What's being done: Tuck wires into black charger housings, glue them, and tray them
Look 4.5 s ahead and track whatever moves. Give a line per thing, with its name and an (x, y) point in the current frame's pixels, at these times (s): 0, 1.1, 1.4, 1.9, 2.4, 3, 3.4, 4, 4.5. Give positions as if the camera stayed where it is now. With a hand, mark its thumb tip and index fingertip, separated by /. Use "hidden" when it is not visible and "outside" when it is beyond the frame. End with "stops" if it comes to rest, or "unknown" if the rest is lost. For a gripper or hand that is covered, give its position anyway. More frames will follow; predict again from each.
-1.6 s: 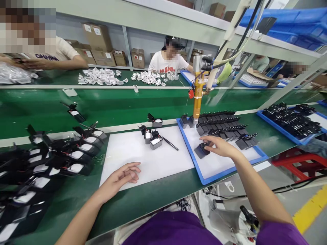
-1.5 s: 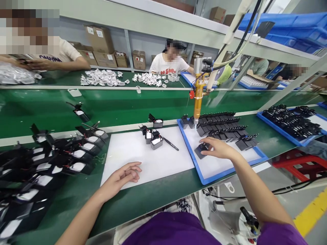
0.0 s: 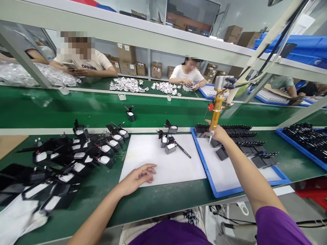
open black charger housing with white insert: (131, 116) (131, 116) (154, 113) (138, 144) (127, 154) stops
open black charger housing with white insert: (173, 129) (173, 129) (173, 129) (173, 129) (173, 129) (174, 130) (178, 139) (173, 149) (173, 149)
bunch of open black charger housings: (169, 144) (169, 144) (169, 144) (169, 144) (169, 144) (168, 141) (156, 155) (161, 161) (169, 176)
left hand: (152, 174)/(157, 167) (149, 122)/(138, 110) (153, 119)/(141, 107) (137, 150)/(131, 127) (163, 154)/(155, 139) (173, 147)/(163, 137) (161, 162)/(153, 147) (166, 170)/(158, 153) (169, 190)/(161, 167)
right hand: (205, 132)/(206, 124) (184, 157)/(179, 152) (184, 157)/(179, 152) (186, 158)/(180, 153) (185, 158)/(180, 154) (175, 132)/(173, 125) (179, 142)/(177, 138) (176, 167)/(175, 159) (171, 179)/(171, 165)

